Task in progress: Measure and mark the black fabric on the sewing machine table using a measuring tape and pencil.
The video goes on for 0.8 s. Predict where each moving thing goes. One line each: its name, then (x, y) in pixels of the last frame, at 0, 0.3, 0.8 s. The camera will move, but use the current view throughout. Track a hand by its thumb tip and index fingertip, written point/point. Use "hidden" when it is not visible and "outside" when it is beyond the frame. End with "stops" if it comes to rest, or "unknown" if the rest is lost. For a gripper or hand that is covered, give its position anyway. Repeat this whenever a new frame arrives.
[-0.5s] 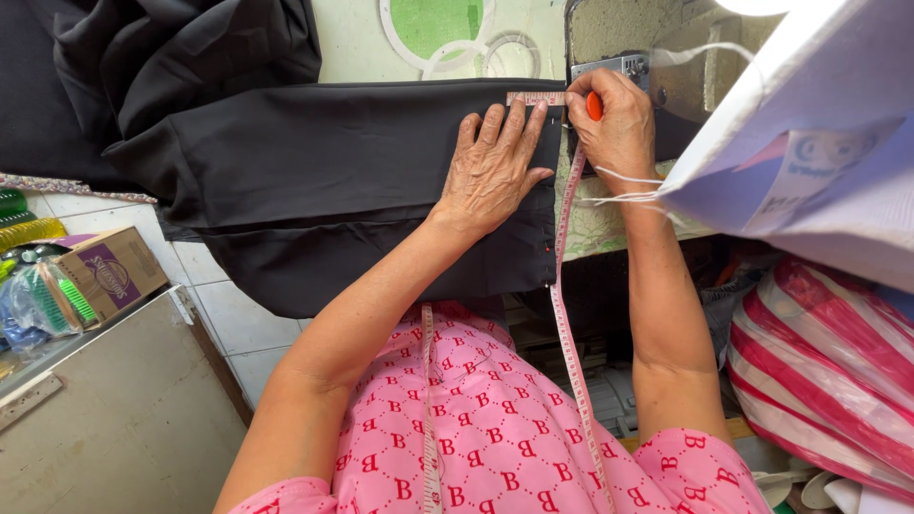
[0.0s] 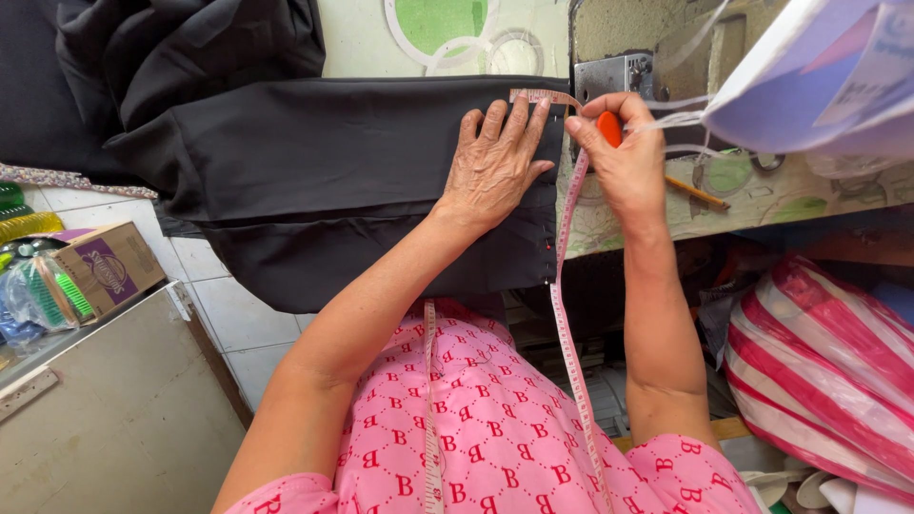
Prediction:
round orange tailor's chalk: (610, 128) (584, 121) (564, 88)
right hand: (571, 121)/(586, 118) (578, 119)/(582, 93) (566, 88)/(565, 76)

